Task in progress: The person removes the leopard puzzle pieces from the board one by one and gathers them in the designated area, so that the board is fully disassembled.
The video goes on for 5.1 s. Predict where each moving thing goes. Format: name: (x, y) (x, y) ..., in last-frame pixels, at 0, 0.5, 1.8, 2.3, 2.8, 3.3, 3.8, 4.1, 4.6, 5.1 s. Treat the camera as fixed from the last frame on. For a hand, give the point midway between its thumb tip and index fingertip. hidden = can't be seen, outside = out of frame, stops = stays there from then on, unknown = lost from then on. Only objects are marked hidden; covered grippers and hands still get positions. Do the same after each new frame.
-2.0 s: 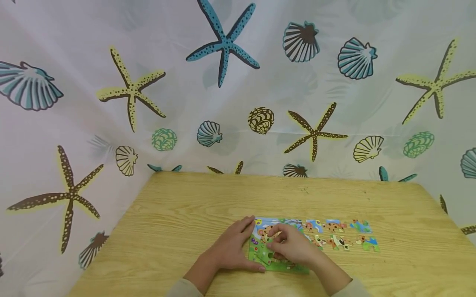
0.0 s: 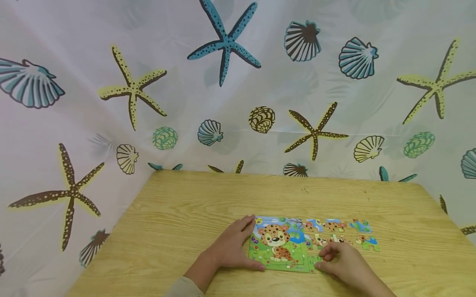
leopard body and paws puzzle piece: (280, 255) (280, 255) (278, 257) (281, 256) (301, 254) (333, 261) (348, 263) (347, 266) hidden hidden
right hand: (297, 250) (287, 239) (265, 242) (267, 237) (287, 236) (314, 243) (326, 247) (326, 250) (309, 242) (277, 238)

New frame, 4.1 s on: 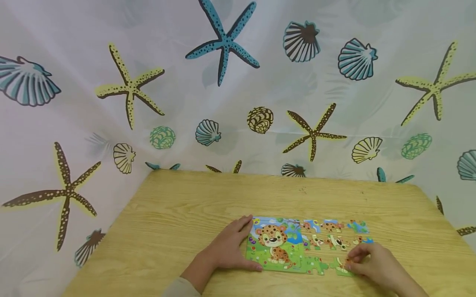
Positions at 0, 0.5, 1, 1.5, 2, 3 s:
green leopard tail puzzle piece: (295, 258) (295, 258) (295, 258) (293, 255) (301, 256) (359, 263)
right hand: (323, 251) (306, 243) (274, 239) (271, 243) (281, 238) (335, 247)

